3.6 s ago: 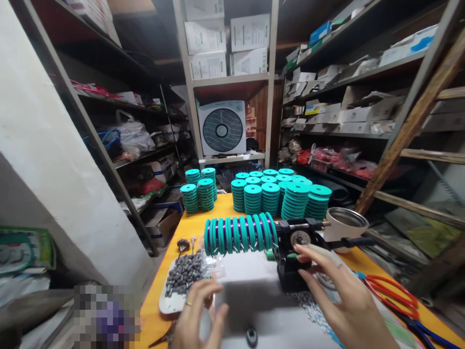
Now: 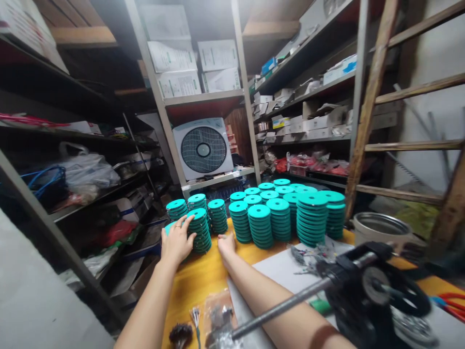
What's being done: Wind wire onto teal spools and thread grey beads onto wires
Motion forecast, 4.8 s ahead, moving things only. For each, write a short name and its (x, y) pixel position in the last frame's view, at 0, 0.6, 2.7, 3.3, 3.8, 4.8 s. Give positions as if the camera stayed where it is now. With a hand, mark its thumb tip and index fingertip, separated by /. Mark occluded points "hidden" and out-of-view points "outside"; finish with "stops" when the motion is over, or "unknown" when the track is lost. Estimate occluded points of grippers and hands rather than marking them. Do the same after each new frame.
stack of teal spools: (282, 183) (282, 183) (279, 181) (307, 141) (309, 199) (283, 336)
left hand: (190, 230)/(192, 217) (244, 170)/(242, 168) (284, 183)/(281, 181) (301, 133)/(306, 129) (287, 147)/(278, 138) outside/(219, 339)

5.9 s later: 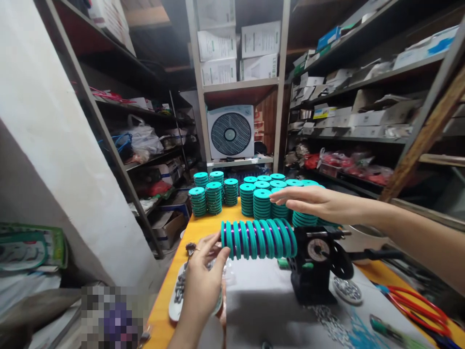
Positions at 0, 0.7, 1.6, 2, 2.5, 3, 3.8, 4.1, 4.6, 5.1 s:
stack of teal spools: (259, 239) (249, 247) (258, 248) (262, 244) (264, 240) (268, 238) stops
left hand: (225, 248)/(225, 236) (231, 229)/(228, 223) (252, 248)/(240, 220) (256, 249)/(249, 224) (261, 249)/(247, 223) (267, 242)/(254, 218) (270, 250)/(261, 220) (275, 255)/(256, 215) (276, 250)/(261, 222) (270, 260)/(258, 220)
right hand: (283, 205)/(268, 202) (232, 234)/(237, 231) (238, 235)/(239, 226) (253, 235)/(257, 231) (253, 234)/(254, 229) (251, 228)/(253, 223) (251, 215)/(251, 203) (251, 214)/(250, 203) (258, 211)/(253, 197) (258, 215)/(252, 201)

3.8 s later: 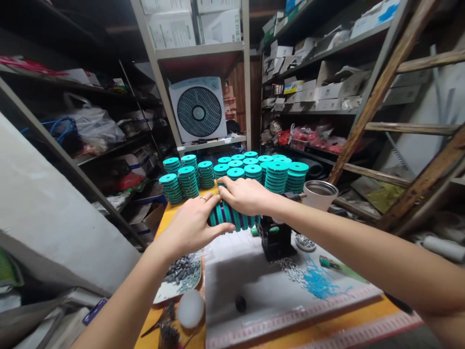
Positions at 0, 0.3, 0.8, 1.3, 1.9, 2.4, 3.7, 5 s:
stack of teal spools: (235, 216) (236, 217) (236, 215) (236, 216) (225, 228) stops
small black spindle nut: (240, 303) (240, 303) (240, 303) (240, 303) (240, 303) (240, 303) (239, 315) (187, 233)
left hand: (235, 227)/(227, 201) (241, 231)/(223, 197) (241, 226)/(228, 202) (238, 235)/(225, 201) (210, 210)/(212, 206) (207, 212)/(215, 211) (237, 325)/(243, 304) (177, 259)/(181, 241)
right hand: (217, 197)/(218, 186) (217, 196)/(217, 186) (222, 192)/(219, 180) (222, 196)/(218, 183) (213, 214)/(221, 211) (216, 216)/(221, 214) (195, 250)/(201, 223) (196, 250)/(203, 226)

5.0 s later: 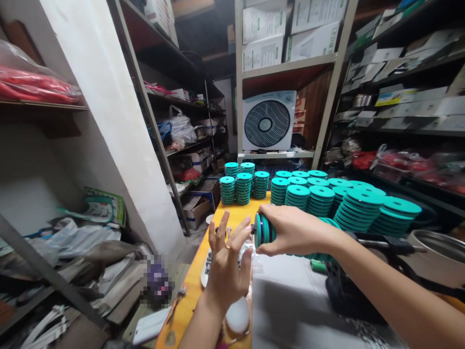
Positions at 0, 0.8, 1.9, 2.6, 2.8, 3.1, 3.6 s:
small black spindle nut: (252, 230) (252, 230) (250, 222) stops
left hand: (243, 250)/(253, 235) (254, 226)/(252, 215) (254, 215)/(252, 202) (254, 209)/(254, 198) (252, 207)/(251, 197) (253, 205)/(252, 197) (254, 214)/(250, 201)
right hand: (260, 250)/(271, 229) (262, 249)/(270, 230) (285, 219)/(299, 224) (284, 217)/(298, 225) unknown

